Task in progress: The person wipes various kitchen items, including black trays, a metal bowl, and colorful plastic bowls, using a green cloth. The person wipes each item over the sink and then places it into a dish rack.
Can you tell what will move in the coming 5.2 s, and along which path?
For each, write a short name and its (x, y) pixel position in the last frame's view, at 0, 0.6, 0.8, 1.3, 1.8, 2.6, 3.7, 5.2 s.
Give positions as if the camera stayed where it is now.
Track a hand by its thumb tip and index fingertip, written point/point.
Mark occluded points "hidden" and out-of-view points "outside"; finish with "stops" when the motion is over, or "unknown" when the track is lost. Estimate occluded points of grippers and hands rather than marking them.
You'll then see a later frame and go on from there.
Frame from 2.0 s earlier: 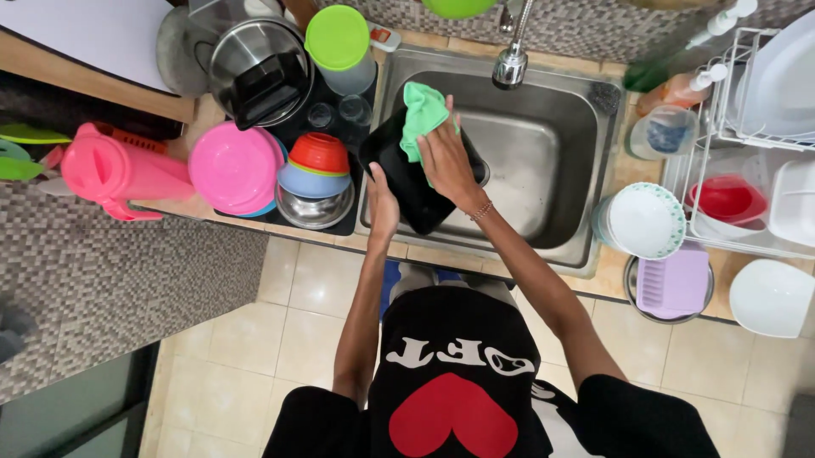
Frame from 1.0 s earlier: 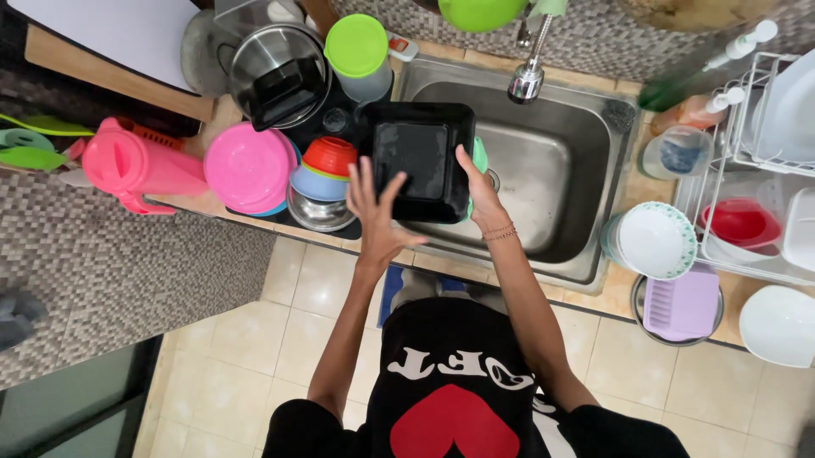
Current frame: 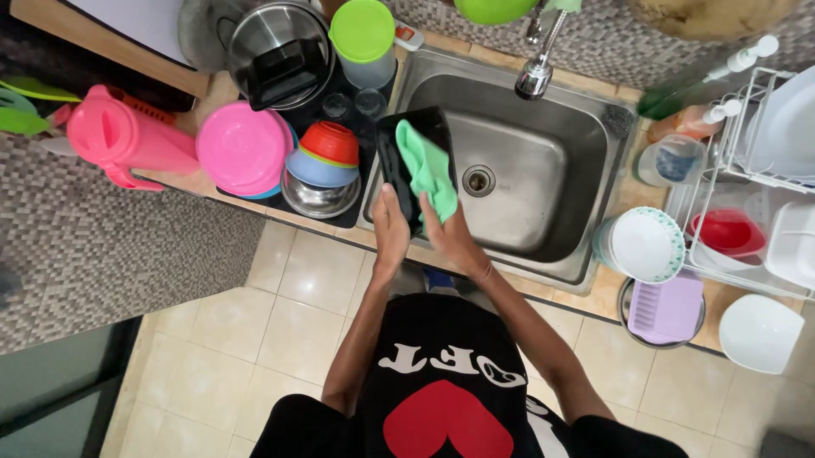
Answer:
green cloth: (428, 168) (368, 146) (372, 204) (403, 226) (487, 162) (801, 323) outside outside
black square tray: (410, 165) (419, 168) (399, 159) (403, 151) (426, 185) (779, 278) outside hidden
left hand: (385, 188)/(405, 195) (362, 192)/(386, 175) (329, 214)/(356, 184) (350, 187)/(391, 190) (379, 213)/(392, 222) (753, 282)/(748, 274) (755, 270)/(762, 263) (612, 253)/(617, 247)
right hand: (424, 194)/(421, 174) (374, 187)/(374, 134) (375, 241)/(378, 197) (407, 255)/(404, 238) (486, 177)/(478, 185) (760, 350)/(811, 329) outside outside

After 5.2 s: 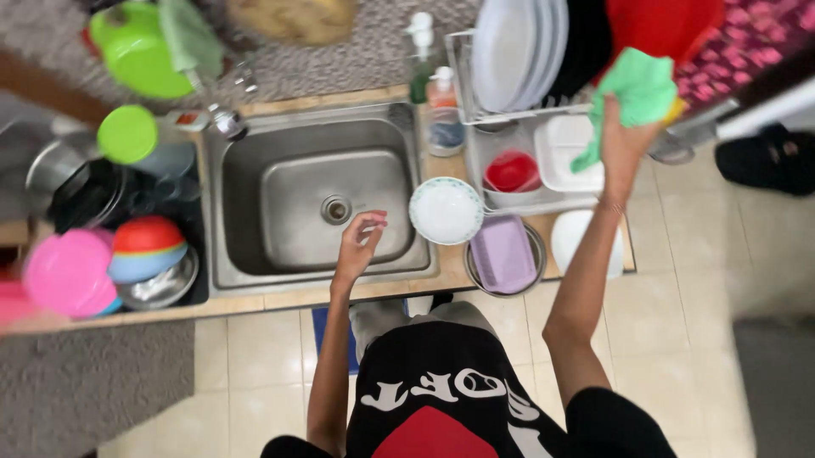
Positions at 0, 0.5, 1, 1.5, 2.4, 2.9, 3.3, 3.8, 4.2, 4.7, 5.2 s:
green cloth: (633, 92) (379, 179) (275, 219) (274, 210) (228, 204) (151, 182) (169, 186) (201, 199) (175, 241) (164, 232) (203, 217)
black square tray: (87, 195) (87, 195) (83, 185) (85, 188) (35, 191) (149, 228) (199, 225) (209, 228) (191, 205) (209, 221) (213, 221)
left hand: (378, 226)/(378, 220) (143, 204)/(138, 203) (107, 201)/(82, 188) (103, 211)/(80, 194) outside (100, 233)/(103, 215) (132, 241)/(146, 228) (146, 238)/(156, 226) (130, 241)/(141, 231) (149, 246)/(155, 234) (199, 251)/(172, 228)
right hand: (612, 96)/(649, 83) (376, 179)/(381, 164) (269, 217)/(274, 211) (268, 205)/(273, 203) (239, 184)/(222, 188) (161, 217)/(145, 198) (186, 204)/(181, 188) (202, 205)/(208, 193) (196, 270)/(190, 250) (178, 272)/(167, 243) (232, 202)/(211, 207)

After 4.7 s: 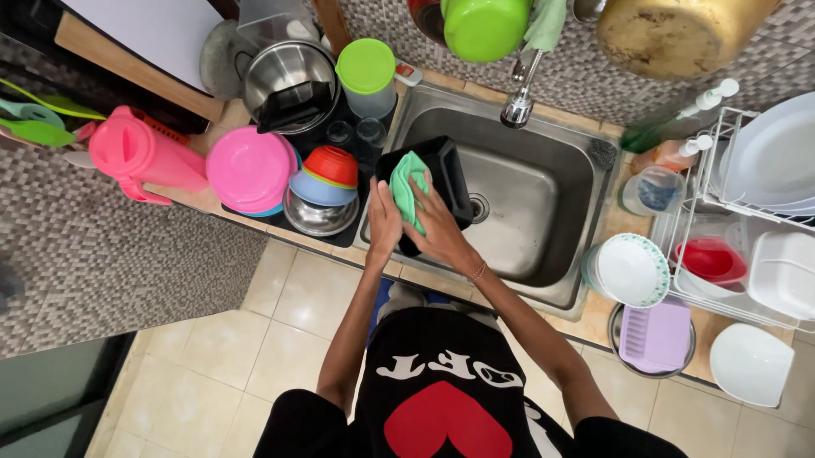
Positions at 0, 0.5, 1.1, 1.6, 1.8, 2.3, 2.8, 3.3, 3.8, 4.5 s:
green cloth: (407, 182) (441, 182) (479, 183) (475, 156) (428, 163) (413, 166) (398, 189) (397, 202) (439, 122) (461, 179)
black square tray: (430, 184) (438, 187) (420, 177) (420, 189) (411, 202) (407, 210) (408, 162) (387, 158) (408, 189) (417, 221)
left hand: (383, 187)/(379, 175) (432, 213)/(422, 183) (392, 197)/(363, 159) (378, 191)/(390, 178) (402, 195)/(410, 181) (395, 192)/(410, 194) (362, 177)/(380, 165) (329, 182)/(355, 166) (350, 184)/(368, 171) (393, 216)/(406, 217)
right hand: (403, 224)/(404, 192) (458, 176)/(430, 170) (466, 173)/(451, 166) (462, 175)/(468, 158) (422, 192)/(426, 169) (412, 193)/(416, 166) (405, 214)/(397, 183) (403, 234)/(394, 202) (433, 154)/(433, 124) (451, 202)/(458, 177)

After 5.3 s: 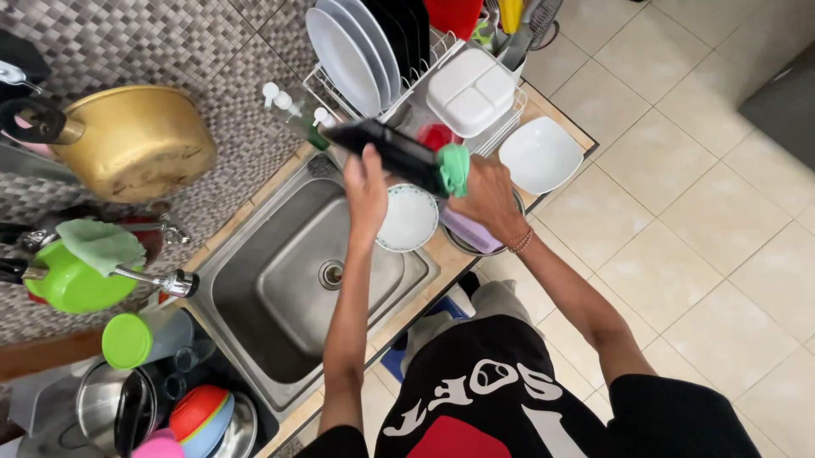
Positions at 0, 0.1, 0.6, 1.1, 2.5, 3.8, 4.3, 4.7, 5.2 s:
green cloth: (453, 168) (472, 132) (488, 55) (455, 50) (311, 239) (263, 342) (156, 358) (214, 347) (249, 354)
black square tray: (388, 154) (419, 101) (454, 4) (423, 8) hidden hidden hidden hidden hidden
black square tray: (132, 410) (132, 410) (132, 410) (132, 410) (132, 410) (62, 444) (214, 371) (247, 365) (239, 357)
left hand: (369, 150)/(379, 162) (411, 87)/(415, 87) (405, 78)/(410, 77) (375, 184)/(379, 173) (286, 304)/(280, 299) outside (184, 397)/(180, 384) (216, 393)/(220, 374) (206, 394)/(208, 376)
right hand: (456, 184)/(452, 164) (463, 150)/(474, 143) outside (434, 8)/(450, 0) (286, 238)/(291, 235) (255, 319)/(249, 330) (169, 370)/(155, 365) (223, 358)/(210, 354) (246, 360)/(251, 349)

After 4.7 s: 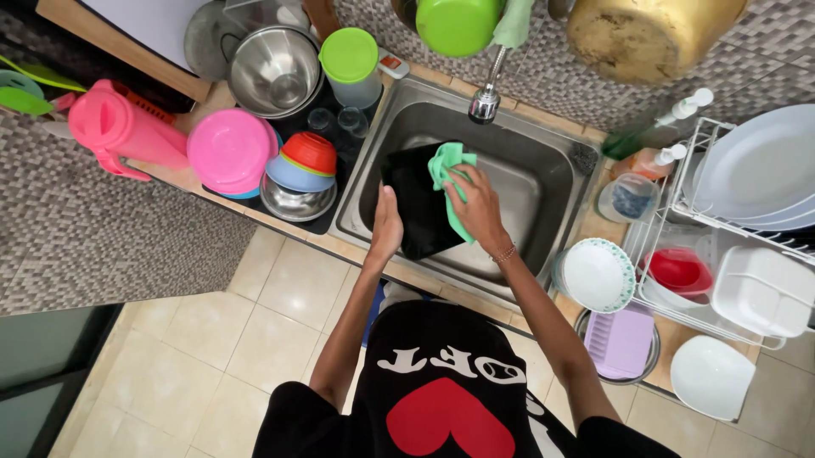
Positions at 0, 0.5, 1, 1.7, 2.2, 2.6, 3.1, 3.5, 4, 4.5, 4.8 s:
green cloth: (450, 172) (449, 205) (393, 204) (394, 175) (390, 173) (396, 173) (419, 185) (425, 230) (477, 202) (482, 228) (482, 264)
black square tray: (422, 201) (427, 190) (399, 162) (384, 147) (414, 150) (403, 209) (410, 219) (442, 208) (494, 222) (478, 213) (470, 210)
left hand: (392, 188)/(393, 175) (388, 179)/(387, 165) (356, 157)/(358, 141) (336, 137)/(343, 128) (364, 142)/(374, 131) (367, 178)/(368, 167) (372, 189)/(377, 179) (401, 187)/(404, 181) (456, 189)/(468, 182) (456, 239)/(459, 211) (447, 252)/(471, 222)
right hand: (442, 185)/(440, 170) (443, 205)/(453, 204) (386, 205)/(397, 197) (389, 176)/(395, 171) (383, 178)/(385, 169) (387, 175)/(391, 169) (409, 185)/(415, 180) (418, 241)/(423, 228) (454, 231)/(465, 201) (515, 205)/(489, 193) (502, 212)/(495, 211)

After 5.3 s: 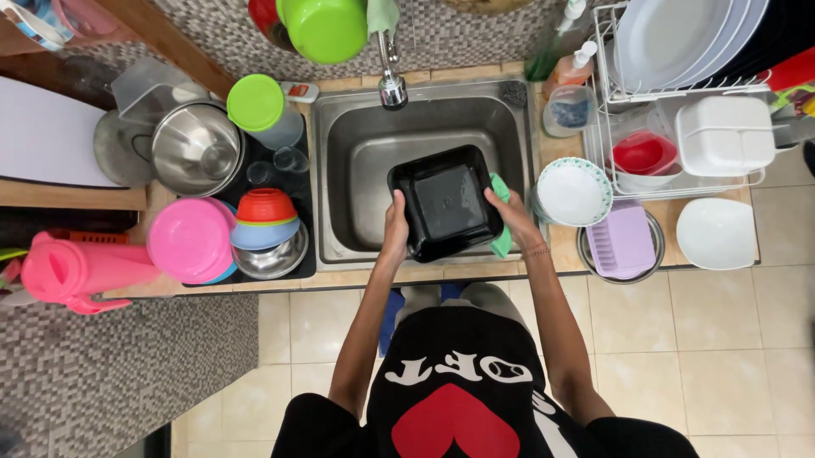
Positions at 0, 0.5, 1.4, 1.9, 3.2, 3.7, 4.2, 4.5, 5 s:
green cloth: (500, 216) (470, 154) (477, 168) (450, 201) (666, 191) (738, 236) outside (779, 107) (751, 98)
black square tray: (444, 202) (453, 200) (438, 185) (445, 164) (593, 195) (724, 152) outside (787, 55) (758, 47)
left hand: (396, 194)/(419, 193) (441, 188)/(449, 208) (385, 183)/(413, 187) (384, 181)/(416, 172) (572, 238)/(569, 235) (661, 203)/(686, 208) (650, 197)/(682, 183) (645, 201)/(667, 187) (664, 188)/(684, 175)
right hand: (486, 194)/(480, 192) (470, 176)/(471, 158) (481, 184)/(479, 154) (447, 239)/(436, 210) (670, 159)/(656, 168) (754, 189)/(749, 184) outside outside (793, 41)/(814, 45)

